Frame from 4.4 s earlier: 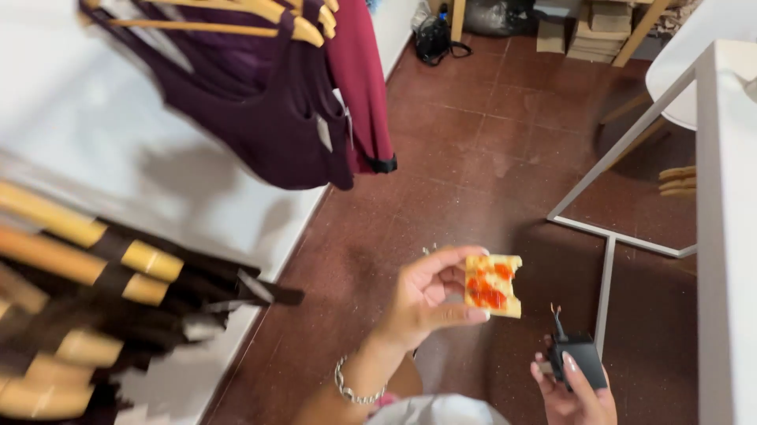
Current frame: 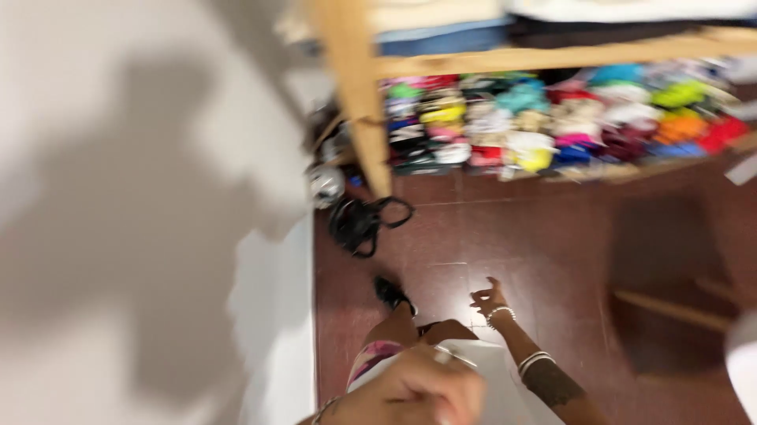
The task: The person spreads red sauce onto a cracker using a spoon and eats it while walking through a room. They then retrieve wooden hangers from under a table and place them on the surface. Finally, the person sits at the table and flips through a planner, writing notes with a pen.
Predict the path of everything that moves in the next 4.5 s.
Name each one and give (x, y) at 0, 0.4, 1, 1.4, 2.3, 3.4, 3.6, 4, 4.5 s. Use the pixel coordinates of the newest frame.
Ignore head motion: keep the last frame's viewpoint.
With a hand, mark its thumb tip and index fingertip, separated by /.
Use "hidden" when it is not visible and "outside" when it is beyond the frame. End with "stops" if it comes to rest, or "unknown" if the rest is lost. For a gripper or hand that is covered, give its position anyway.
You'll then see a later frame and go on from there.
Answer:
left hand: (478, 415)/(450, 423) (596, 377)/(596, 368) outside outside outside outside outside outside outside
right hand: (472, 296)/(487, 280) (568, 387)/(586, 391) outside outside outside outside outside outside outside

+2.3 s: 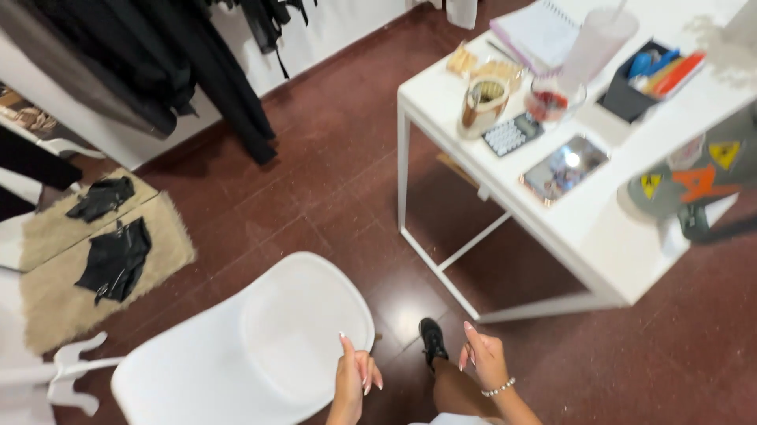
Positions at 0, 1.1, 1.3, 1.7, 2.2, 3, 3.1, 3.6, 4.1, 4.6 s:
wooden hanger: hidden hidden hidden hidden hidden (536, 70) (536, 70) (536, 70) (536, 70) (513, 109)
left hand: (340, 335)/(360, 377) (332, 76)/(327, 99) (319, 51)/(319, 67) (330, 39)/(338, 45) outside outside outside (507, 91)/(504, 94) (544, 112)/(568, 113) (520, 151)/(544, 154)
right hand: (464, 323)/(477, 360) (360, 115)/(364, 130) (340, 73)/(342, 87) (379, 32)/(374, 44) outside (471, 0)/(461, 4) (470, 13)/(462, 17) (476, 123)/(485, 126) (466, 140)/(465, 139) (481, 175)/(479, 195)

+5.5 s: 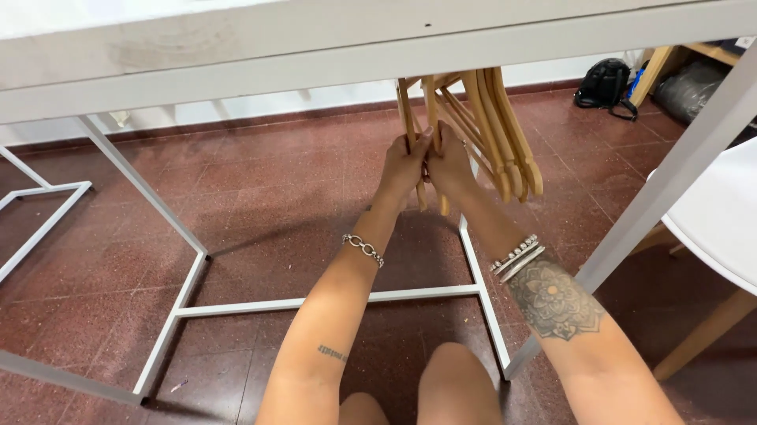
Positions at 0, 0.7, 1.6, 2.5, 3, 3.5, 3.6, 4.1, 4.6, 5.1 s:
wooden hanger: (409, 128) (340, 255) (341, 284) (415, 133) (418, 141) (419, 138) (417, 138) (431, 124) (433, 136) (430, 136)
wooden hanger: (434, 124) (353, 255) (330, 278) (423, 133) (427, 141) (429, 138) (427, 138) (440, 124) (441, 136) (438, 136)
bunch of wooden hangers: (494, 128) (494, 128) (494, 128) (494, 128) (494, 128) (494, 128) (494, 128) (467, 136) (469, 140) (469, 142)
left hand: (433, 129)/(427, 141) (364, 293)/(360, 278) (303, 317)/(296, 295) (338, 287)/(330, 262) (335, 302)/(329, 284) (387, 237)/(380, 217) (399, 196)/(387, 179) (472, 117)/(454, 119) (475, 129)/(453, 128) (454, 134)/(437, 131)
right hand: (426, 148)/(431, 129) (394, 275)/(397, 232) (368, 294)/(374, 281) (404, 102)/(404, 111) (403, 105)/(407, 108) (407, 140)/(422, 127) (428, 135)/(439, 113) (477, 148)/(484, 138) (478, 134)/(491, 128) (457, 141)/(488, 119)

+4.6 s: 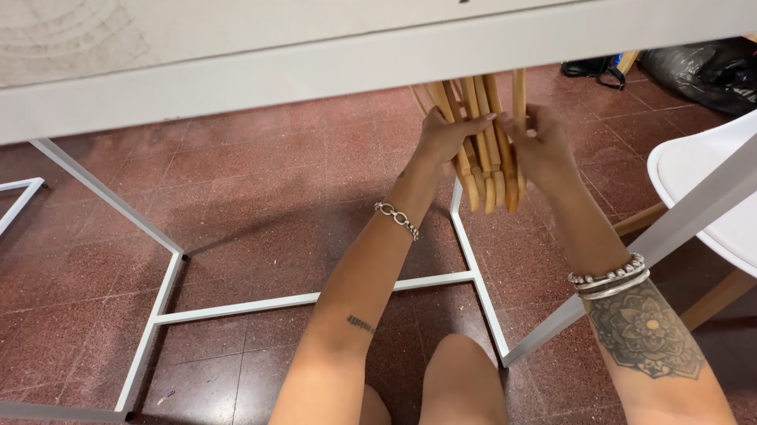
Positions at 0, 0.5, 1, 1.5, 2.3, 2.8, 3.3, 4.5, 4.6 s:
wooden hanger: (450, 128) (444, 126) (436, 127) (445, 126) (473, 129) (524, 123) (524, 120) hidden hidden
wooden hanger: (460, 128) (453, 126) (446, 127) (453, 126) (485, 129) (534, 123) (534, 121) hidden hidden
bunch of wooden hangers: (494, 132) (493, 134) (493, 137) (487, 135) (510, 136) (559, 129) (559, 124) (605, 113) (605, 113)
left hand: (503, 120)/(471, 116) (473, 124)/(450, 120) (456, 119)/(439, 122) (457, 100)/(456, 120) (504, 101)/(490, 115) (567, 94)/(534, 108) (575, 121)/(543, 124) unknown
right hand: (503, 123)/(514, 115) (480, 134)/(513, 104) (480, 144)/(507, 111) (466, 153)/(497, 114) (483, 121)/(502, 109) (563, 107)/(554, 100) (562, 134)/(559, 118) unknown

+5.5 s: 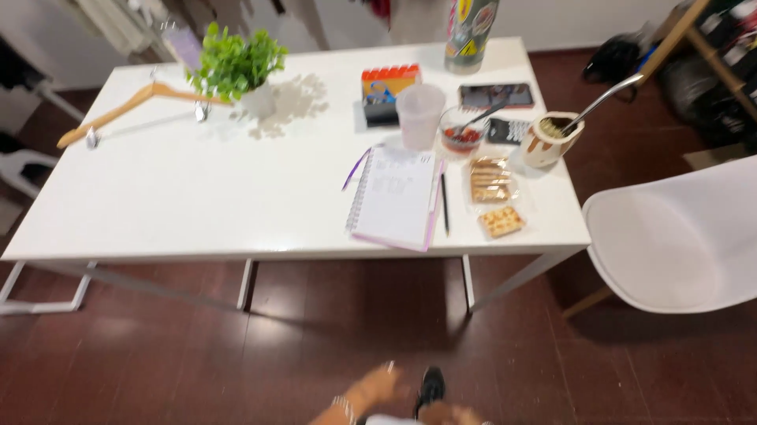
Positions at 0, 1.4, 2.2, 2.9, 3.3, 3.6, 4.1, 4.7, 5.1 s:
purple spiral planner: (396, 197) (396, 197) (396, 197) (398, 172) (389, 186) (400, 178) (400, 173) (390, 180) (395, 175)
left hand: (416, 372)/(413, 358) (378, 194)/(372, 170) (374, 176)/(376, 152) (369, 157)/(369, 150) (347, 167)/(332, 158) (375, 168)/(361, 148) (375, 161)/(372, 150) (344, 169)/(327, 144) (366, 171)/(368, 174)

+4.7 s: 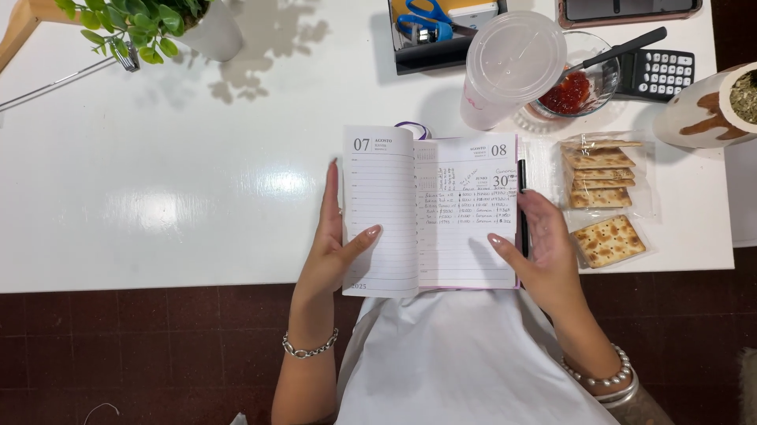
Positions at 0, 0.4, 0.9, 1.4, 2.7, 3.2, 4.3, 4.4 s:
purple spiral planner: (444, 214) (454, 215) (451, 216) (448, 217) (445, 215) (444, 220) (423, 221) (427, 221)
left hand: (376, 224)/(340, 165) (413, 228)/(412, 217) (419, 228)/(419, 197) (423, 233)/(416, 202) (412, 205)/(379, 168) (409, 210)/(408, 188) (370, 214)/(363, 177) (380, 215)/(374, 179)
right hand: (492, 245)/(532, 194) (417, 338)/(407, 255) (510, 237)/(534, 193) (480, 235)/(514, 190) (476, 238)/(512, 195) (452, 269)/(481, 199) (445, 256)/(489, 199) (445, 258)/(486, 199)

